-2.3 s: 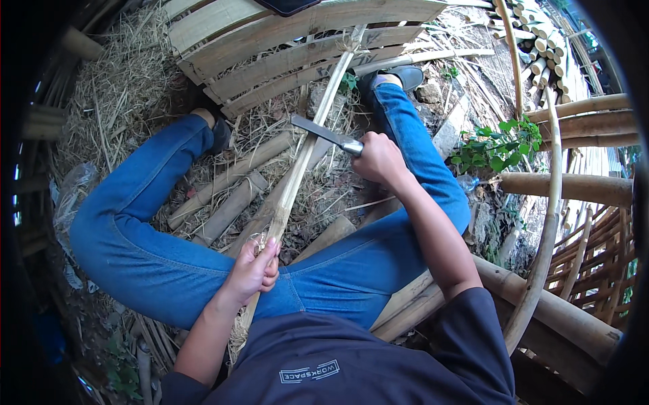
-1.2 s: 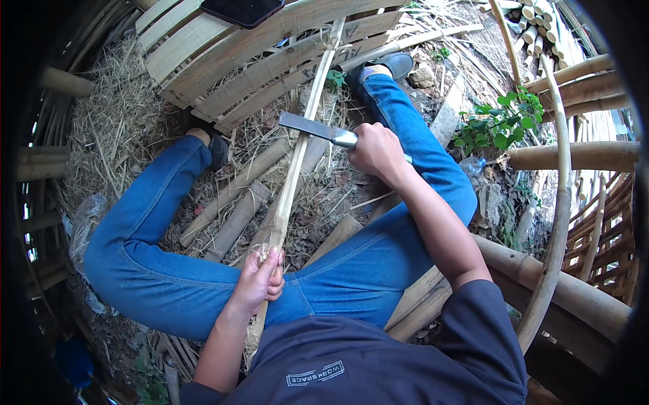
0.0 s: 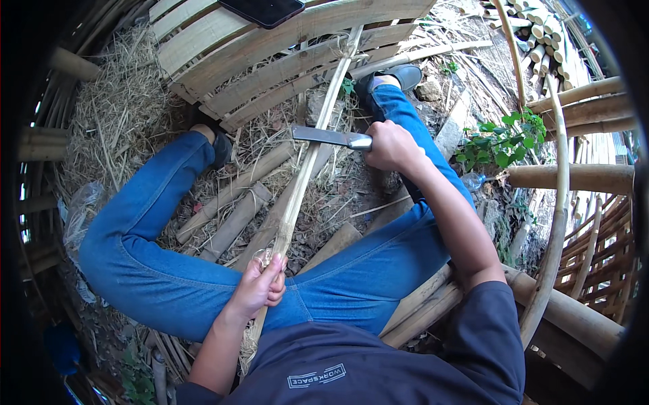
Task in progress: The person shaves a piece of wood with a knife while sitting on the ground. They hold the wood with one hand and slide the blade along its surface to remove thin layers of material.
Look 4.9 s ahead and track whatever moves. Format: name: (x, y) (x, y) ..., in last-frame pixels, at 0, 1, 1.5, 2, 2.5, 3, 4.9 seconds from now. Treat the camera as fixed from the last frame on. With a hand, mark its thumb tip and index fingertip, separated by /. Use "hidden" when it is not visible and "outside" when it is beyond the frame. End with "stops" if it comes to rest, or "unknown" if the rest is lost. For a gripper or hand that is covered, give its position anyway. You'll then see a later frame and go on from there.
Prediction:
flat-bladed knife with metal collar: (349, 140) (373, 93) (378, 76) (360, 110) (346, 154) (341, 163) (345, 187)
left hand: (278, 251)/(281, 267) (281, 250)/(284, 268) (282, 251)/(283, 268) (284, 250)/(289, 266) (283, 249)/(287, 265) (283, 247)/(286, 263) (288, 251)/(282, 254)
right hand: (373, 145)/(375, 138) (391, 112)/(395, 107) (391, 98)/(394, 89) (368, 127)/(377, 123) (357, 168)/(358, 165) (357, 170)/(355, 165) (368, 189)/(366, 183)

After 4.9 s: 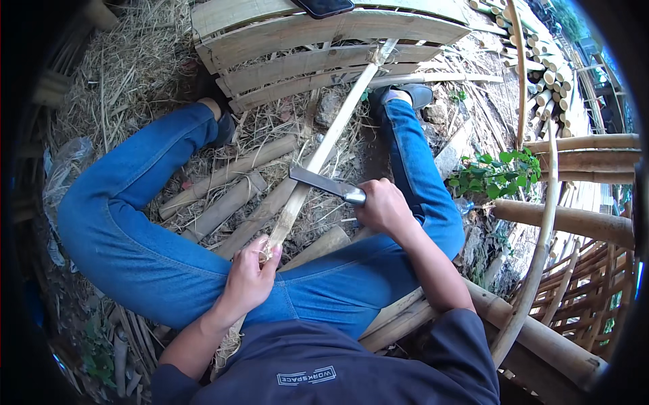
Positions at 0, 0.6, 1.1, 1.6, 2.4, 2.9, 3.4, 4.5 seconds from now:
flat-bladed knife with metal collar: (343, 190) (354, 164) (365, 154) (341, 176) (343, 172) (345, 173) (369, 146) (362, 151)
left hand: (280, 244)/(271, 246) (283, 242)/(276, 242) (285, 243)/(278, 237) (286, 242)/(283, 247) (289, 245)/(283, 239) (291, 247)/(283, 240) stops
right hand: (366, 196)/(364, 190) (366, 183)/(363, 176) (357, 166)/(370, 174) (350, 176)/(354, 176) (346, 180)/(354, 180) (341, 186)/(357, 189) (363, 164)/(372, 169) (370, 164)/(371, 162)

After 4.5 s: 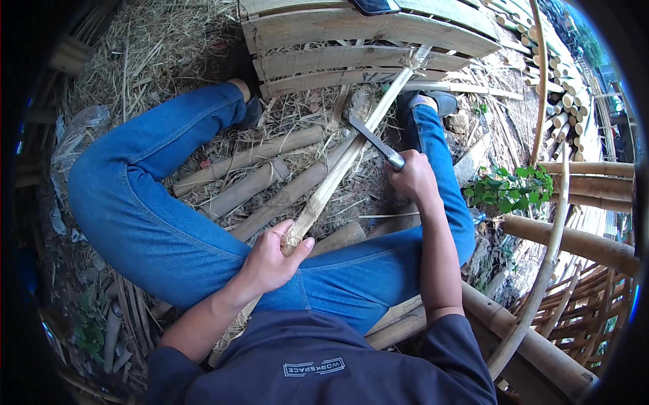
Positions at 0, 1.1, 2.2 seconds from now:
flat-bladed knife with metal collar: (387, 152) (364, 175) (375, 165)
right hand: (393, 166)/(394, 164) (370, 180)/(377, 183) (378, 174)/(386, 176)

